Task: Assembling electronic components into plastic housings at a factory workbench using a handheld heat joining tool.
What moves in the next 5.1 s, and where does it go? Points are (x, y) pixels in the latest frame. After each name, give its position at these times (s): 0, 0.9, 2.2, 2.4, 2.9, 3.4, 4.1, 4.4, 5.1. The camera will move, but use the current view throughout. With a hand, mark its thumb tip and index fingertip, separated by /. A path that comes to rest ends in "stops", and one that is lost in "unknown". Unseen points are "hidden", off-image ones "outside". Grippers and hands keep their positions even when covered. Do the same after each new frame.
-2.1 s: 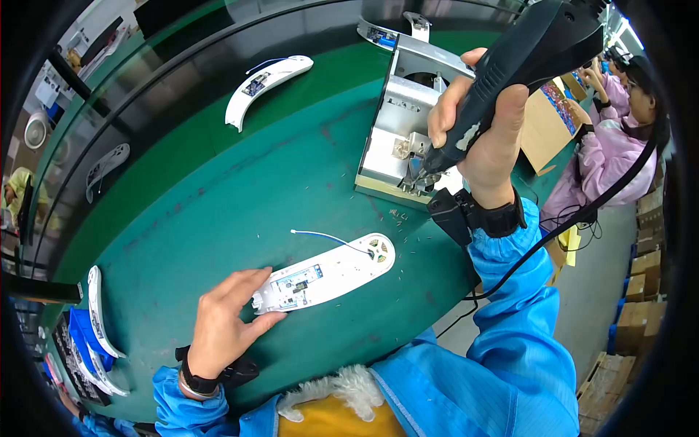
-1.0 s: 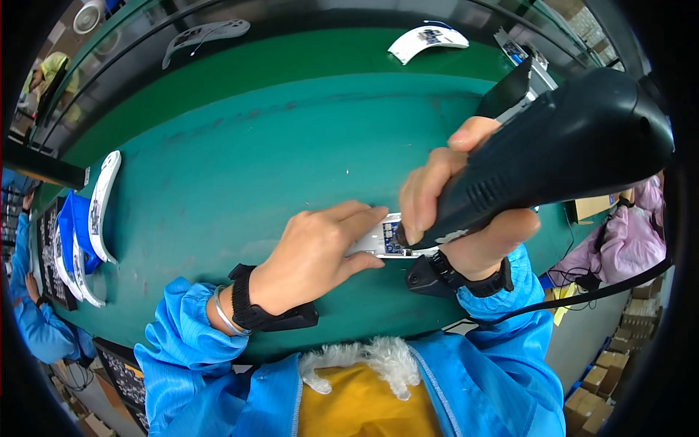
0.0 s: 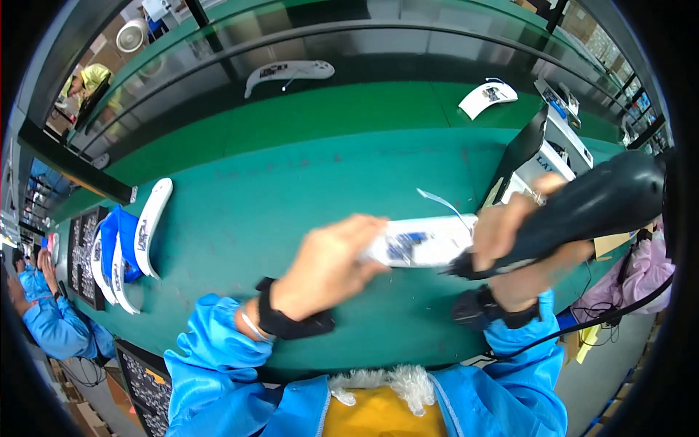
black electric screwdriver: (568, 213) (627, 186) (542, 176) (533, 172) (539, 165) (615, 177) (588, 175) (560, 188) (525, 216)
white curved housing with circuit board: (421, 243) hidden (460, 84) stops
white curved housing with circuit board: (287, 72) (329, 65) (420, 275) (415, 274) (426, 276) (468, 269) (458, 266) (428, 270) (422, 270)
left hand: (382, 267)/(385, 229) (298, 82)/(304, 58) (396, 298)/(401, 255) (395, 297)/(398, 255) (396, 301)/(403, 257) (363, 304)/(371, 250) (383, 297)/(390, 248) (395, 292)/(404, 248) (398, 293)/(403, 252)
right hand: (596, 256)/(535, 164) (612, 211)/(590, 163) (545, 221)/(483, 156) (525, 226)/(467, 156) (534, 229)/(473, 157) (630, 192)/(596, 142) (602, 184)/(561, 154) (575, 233)/(497, 155) (517, 272)/(461, 190)

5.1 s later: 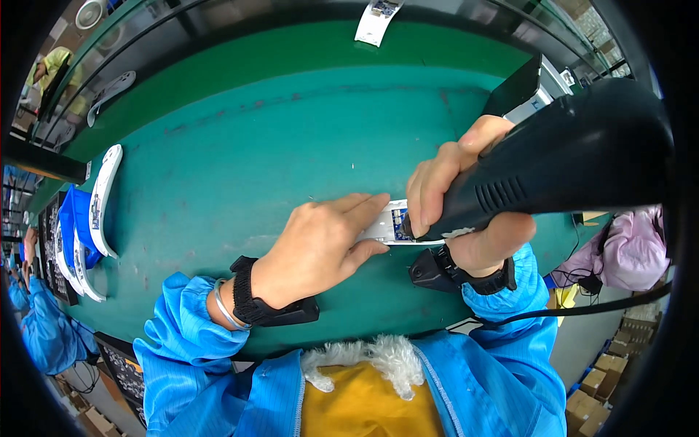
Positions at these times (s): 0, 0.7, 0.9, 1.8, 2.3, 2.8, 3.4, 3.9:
black electric screwdriver: (546, 164) (616, 169) (633, 154) (639, 159) (618, 140) (565, 111) (546, 95) (627, 139)
white curved housing with circuit board: (402, 224) (174, 24) (266, 9) stops
white curved housing with circuit board: (110, 93) (110, 93) (110, 93) (334, 106) (414, 219) (379, 234) (349, 241) (328, 248)
left hand: (376, 253)/(379, 205) (181, 77)/(168, 61) (165, 64)/(151, 48) (277, 137)/(306, 80) (352, 261)/(356, 179) (338, 262)/(350, 201) (311, 271)/(321, 200) (276, 275)/(279, 221)
right hand: (542, 236)/(457, 127) (648, 182)/(622, 119) (648, 174)/(617, 114) (617, 179)/(599, 126) (638, 172)/(575, 88) (589, 169)/(485, 73) (544, 205)/(435, 76) (643, 168)/(583, 78)

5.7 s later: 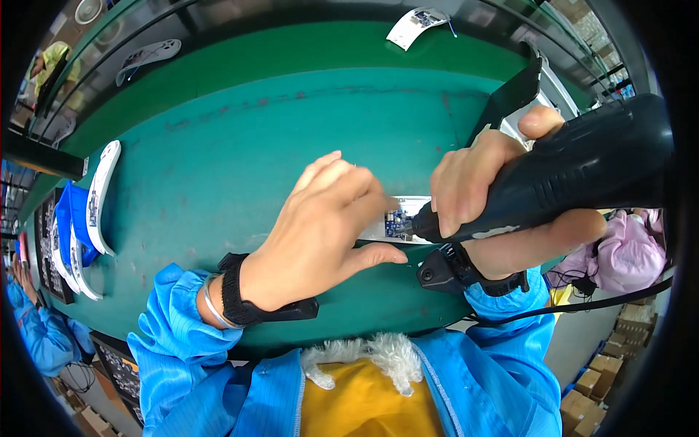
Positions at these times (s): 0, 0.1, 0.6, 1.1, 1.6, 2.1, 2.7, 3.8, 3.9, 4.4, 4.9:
black electric screwdriver: (552, 175) (561, 193) (568, 206) (554, 179) (541, 166) (567, 168) (632, 151) (633, 165) (633, 170) (594, 142) (581, 148)
white curved housing with circuit board: (404, 221) (404, 221) (404, 221) (404, 221) (407, 223) (408, 213) (504, 56) stops
white curved housing with circuit board: (147, 57) (147, 57) (147, 57) (147, 57) (147, 57) (147, 57) (147, 57) (427, 216) (422, 212) (436, 233) (416, 232)
left hand: (391, 242)/(389, 207) (385, 248)/(389, 226) (391, 239)/(395, 231) (392, 243)/(398, 181) (389, 248)/(392, 210) (378, 236)/(386, 191) (237, 18)/outside (370, 248)/(391, 188) (360, 249)/(379, 181) (389, 266)/(396, 207) (381, 264)/(386, 209)
right hand: (608, 242)/(520, 87) (609, 257)/(536, 90) (622, 281)/(582, 98) (597, 249)/(507, 93) (570, 231)/(467, 113) (565, 234)/(494, 109) (644, 169)/(610, 117) (619, 186)/(595, 129) (612, 186)/(592, 129) (618, 167)/(555, 96) (586, 202)/(514, 107)

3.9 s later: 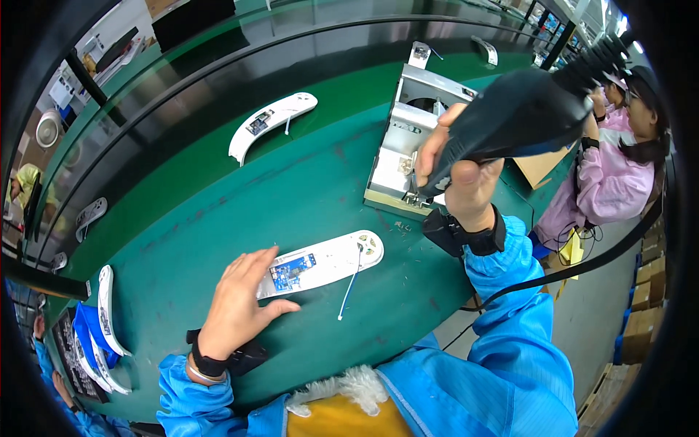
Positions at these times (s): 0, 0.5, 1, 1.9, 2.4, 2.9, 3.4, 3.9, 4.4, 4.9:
black electric screwdriver: (508, 122) (416, 140) (362, 177) (489, 108) (476, 103) (354, 195) (282, 255) (315, 222) (507, 99) (506, 91)
white curved housing with circuit board: (320, 264) (312, 285) (285, 287) (305, 279) (317, 275) (282, 290) (263, 301) (266, 290) (234, 132) (234, 132)
white curved housing with circuit board: (91, 216) (91, 216) (91, 216) (91, 216) (91, 216) (91, 216) (91, 216) (91, 216) (91, 216) (173, 107)
left hand: (289, 306)/(278, 253) (312, 313)/(299, 268) (303, 314)/(292, 272) unknown
right hand: (470, 167)/(441, 112) (456, 147)/(361, 120) (364, 236)/(316, 166) (513, 125)/(451, 79) (488, 113)/(439, 85) (401, 236)/(304, 165) (283, 327)/(250, 231) (327, 277)/(278, 185) (530, 99)/(474, 73) (484, 121)/(447, 88)

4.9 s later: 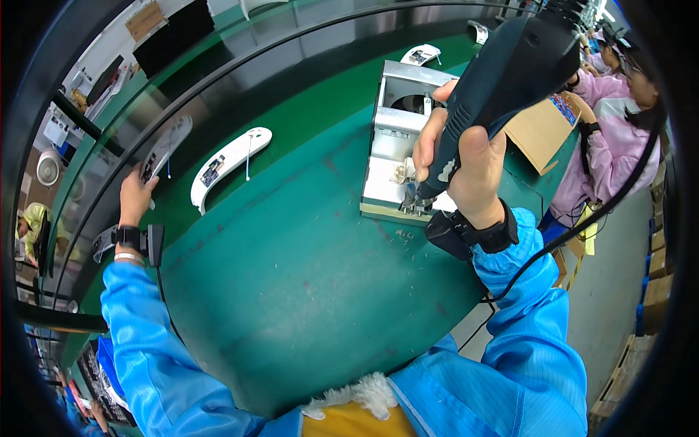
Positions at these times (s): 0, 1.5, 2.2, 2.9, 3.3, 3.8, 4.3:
black electric screwdriver: (497, 93) (303, 217) (409, 138) (201, 302) (207, 323) (352, 250) (412, 134)
white curved housing with circuit board: (166, 145) (295, 314) (270, 327) (251, 336) (248, 336) (172, 253) (136, 243)
left hand: (153, 183)/(142, 165) (300, 334)/(284, 298) (263, 349)/(246, 313) (278, 342)/(263, 309) (279, 343)/(265, 311) (178, 275)/(157, 250) (138, 199)/(128, 171)
right hand: (475, 131)/(434, 95) (291, 301)/(271, 203) (400, 180)/(358, 118) (211, 356)/(198, 274) (206, 372)/(206, 288) (456, 308)/(302, 138) (418, 166)/(363, 114)

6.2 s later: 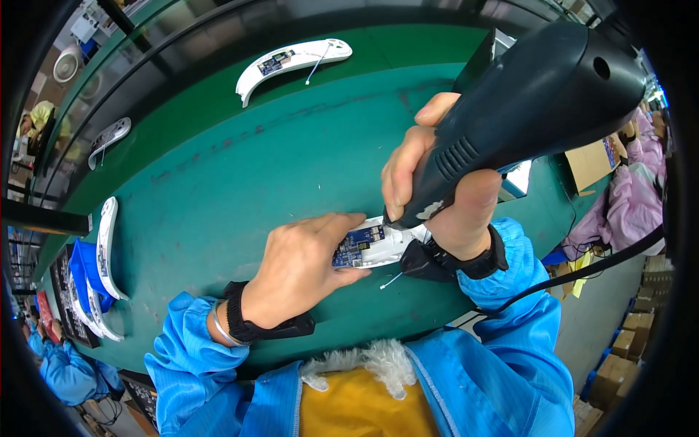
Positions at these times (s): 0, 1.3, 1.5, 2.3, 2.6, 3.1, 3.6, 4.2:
black electric screwdriver: (508, 115) (570, 102) (558, 94) (268, 196) (283, 220) (312, 247) (597, 152) (588, 103)
white curved housing with circuit board: hidden (321, 263) (317, 262) (297, 261) (301, 261) (303, 260) (171, 85) (227, 52)
white curved housing with circuit board: (108, 138) (108, 138) (108, 138) (108, 138) (108, 138) (108, 138) (108, 138) (185, 70)
right hand: (509, 194)/(413, 104) (583, 142)/(508, 56) (574, 121)/(501, 51) (263, 303)/(245, 169) (281, 322)/(259, 169) (271, 327)/(257, 198) (666, 209)/(577, 37) (584, 130)/(529, 68)

